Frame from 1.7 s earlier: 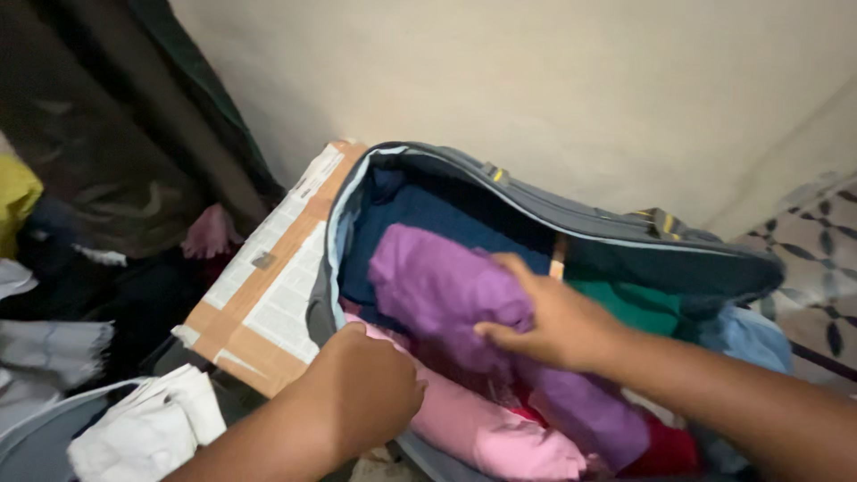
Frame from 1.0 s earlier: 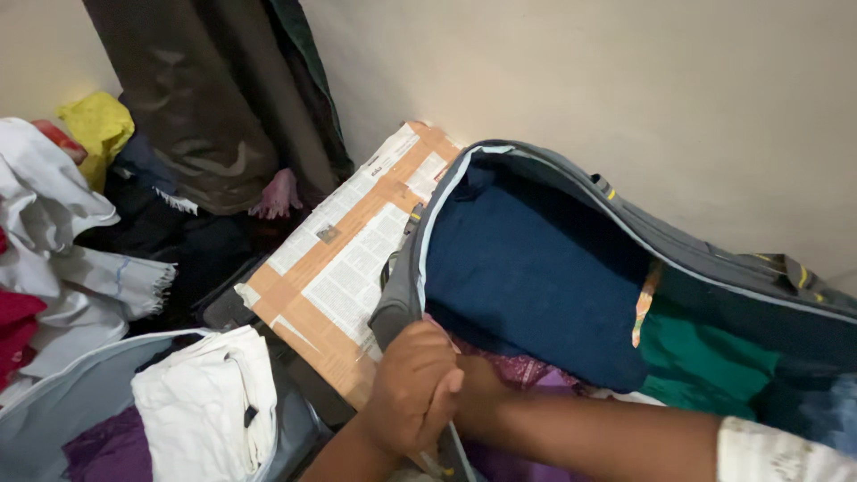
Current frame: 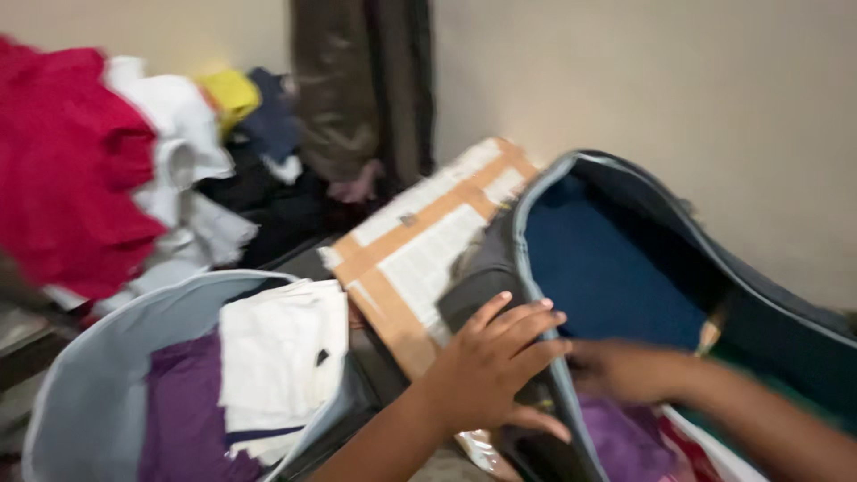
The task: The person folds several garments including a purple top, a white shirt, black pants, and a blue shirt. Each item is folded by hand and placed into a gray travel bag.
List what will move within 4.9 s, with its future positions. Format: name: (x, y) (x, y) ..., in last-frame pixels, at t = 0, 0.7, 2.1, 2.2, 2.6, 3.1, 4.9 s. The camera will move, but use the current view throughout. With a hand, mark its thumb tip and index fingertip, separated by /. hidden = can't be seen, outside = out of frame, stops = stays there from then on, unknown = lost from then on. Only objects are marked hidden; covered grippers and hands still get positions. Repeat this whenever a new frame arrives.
purple pants: (185, 408) (185, 408) (190, 417) (180, 433) (79, 380) outside hidden
left hand: (562, 436)/(561, 344) (226, 402)/(219, 405) (189, 426)/(158, 403) (166, 408)/(150, 390) (30, 366)/(24, 337) unknown
right hand: (574, 394)/(544, 365) (264, 225)/(267, 218) (188, 417)/(176, 409) (169, 409)/(159, 387) (142, 322)/(136, 292) unknown

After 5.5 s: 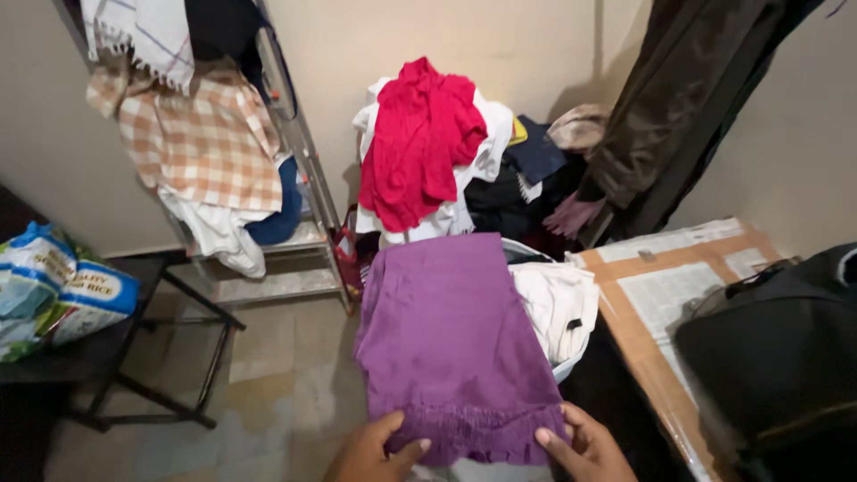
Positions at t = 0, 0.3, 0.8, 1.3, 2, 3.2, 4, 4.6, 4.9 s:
purple pants: (453, 348) (443, 357) (441, 335) (432, 311) (433, 308) (433, 308) (429, 305) stops
left hand: (427, 443)/(421, 424) (425, 431)/(427, 446) (439, 436)/(418, 393) (433, 402)/(436, 378) (435, 385)/(437, 347) (432, 384)/(436, 354) (440, 376)/(418, 351) (413, 379)/(419, 342) (403, 369)/(412, 342)
right hand: (541, 433)/(533, 409) (518, 434)/(525, 404) (447, 442)/(438, 412) (451, 401)/(437, 361) (439, 362)/(448, 360) (470, 379)/(457, 344) (452, 378)/(459, 345) (464, 370)/(450, 341) (467, 369)/(454, 343)

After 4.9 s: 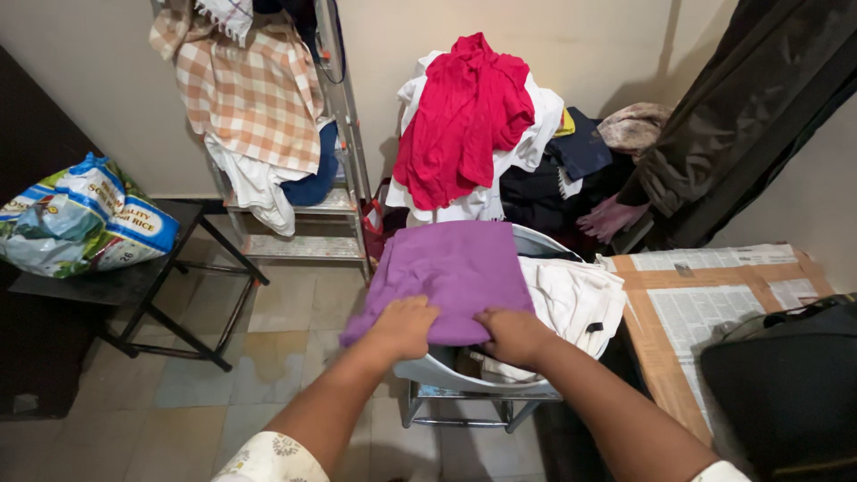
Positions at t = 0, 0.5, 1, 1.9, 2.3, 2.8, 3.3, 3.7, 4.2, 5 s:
purple pants: (449, 281) (451, 273) (452, 280) (452, 279) (446, 282) (448, 283) (436, 280) (432, 286) (476, 270) (526, 235)
left hand: (422, 337)/(434, 313) (437, 327)/(430, 304) (433, 348)/(430, 320) (449, 345)/(440, 316) (433, 336)/(446, 315) (441, 336)/(441, 323) (446, 332)/(452, 309) (442, 333)/(446, 305) (467, 280)/(469, 261) (510, 220)/(512, 191)
right hand: (486, 346)/(475, 320) (477, 326)/(489, 314) (502, 343)/(494, 314) (482, 351)/(484, 319) (487, 349)/(476, 309) (483, 347)/(479, 319) (483, 344)/(473, 313) (481, 325)/(469, 310) (516, 282)/(515, 261) (573, 240)/(585, 214)

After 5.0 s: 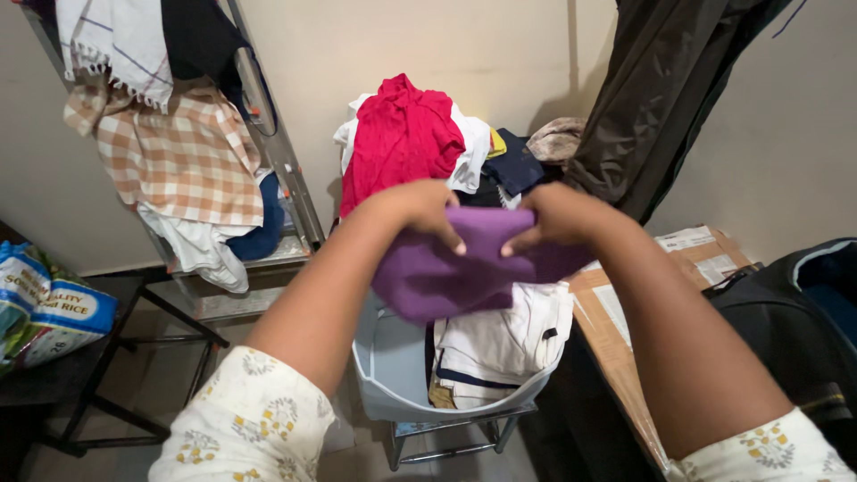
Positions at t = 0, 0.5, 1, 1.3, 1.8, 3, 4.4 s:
purple pants: (469, 261) (448, 340) (454, 348) (452, 346) (455, 332) (455, 342) (456, 346)
left hand: (450, 250)/(449, 221) (451, 330)/(439, 323) (441, 349)/(451, 329) (448, 351)/(447, 337) (464, 341)/(456, 320) (444, 337)/(455, 309) (450, 345)/(457, 318)
right hand: (511, 259)/(519, 233) (501, 333)/(483, 304) (492, 345)/(483, 324) (490, 343)/(490, 322) (484, 332)/(469, 303) (489, 342)/(472, 309) (484, 346)/(480, 325)

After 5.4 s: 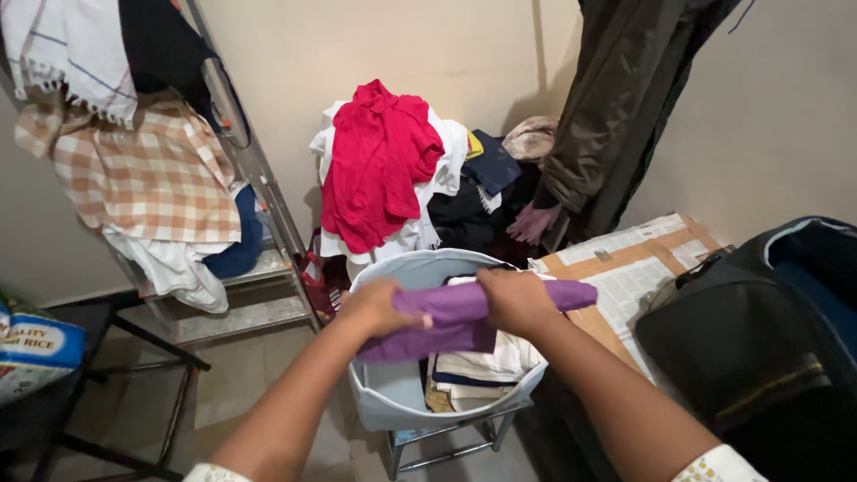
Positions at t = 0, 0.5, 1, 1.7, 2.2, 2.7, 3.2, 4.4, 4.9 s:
purple pants: (462, 311) (472, 285) (474, 264) (481, 282) (767, 300) outside outside outside outside
left hand: (423, 321)/(396, 288) (402, 287)/(382, 280) (410, 257)/(380, 252) (474, 256)/(476, 256) (760, 281)/(727, 256) outside outside (756, 421)/(755, 426) (772, 418)/(797, 425)
right hand: (488, 310)/(483, 288) (493, 292)/(505, 269) (491, 284)/(506, 264) (480, 335)/(506, 281) (716, 328)/(771, 272) outside outside outside outside

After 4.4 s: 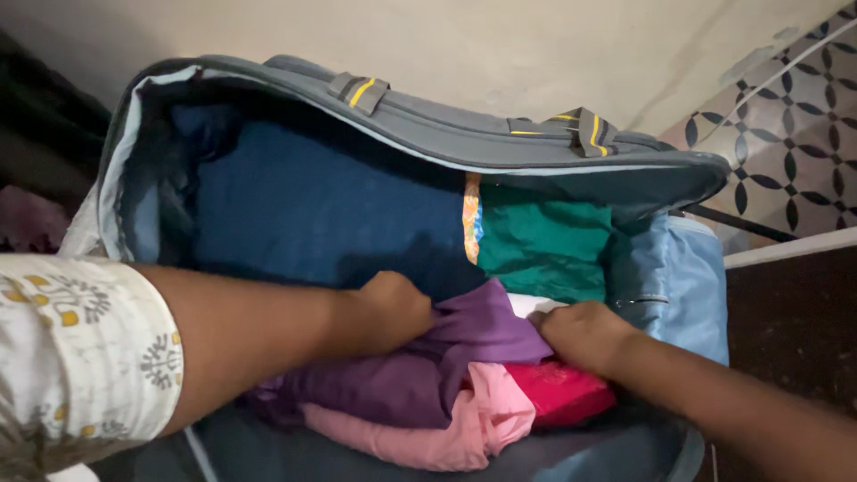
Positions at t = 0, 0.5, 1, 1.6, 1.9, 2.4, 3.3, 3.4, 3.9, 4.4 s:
purple pants: (493, 321) (501, 316) (482, 316) (507, 376) hidden hidden hidden hidden hidden hidden
stack of folded white and navy clothes: outside outside outside outside outside outside outside outside (139, 465) outside
left hand: (396, 330)/(401, 328) (400, 329)/(423, 310) (390, 327)/(397, 316) (179, 300)/(176, 279) (73, 458)/(41, 429) outside outside outside outside/(165, 480) outside
right hand: (550, 332)/(541, 327) (549, 359)/(525, 302) (521, 345)/(517, 344) (401, 198)/(400, 186) (28, 237)/(52, 202) outside (150, 437)/(172, 366) (193, 445)/(204, 371) (245, 398)/(261, 346) (215, 388)/(238, 342)

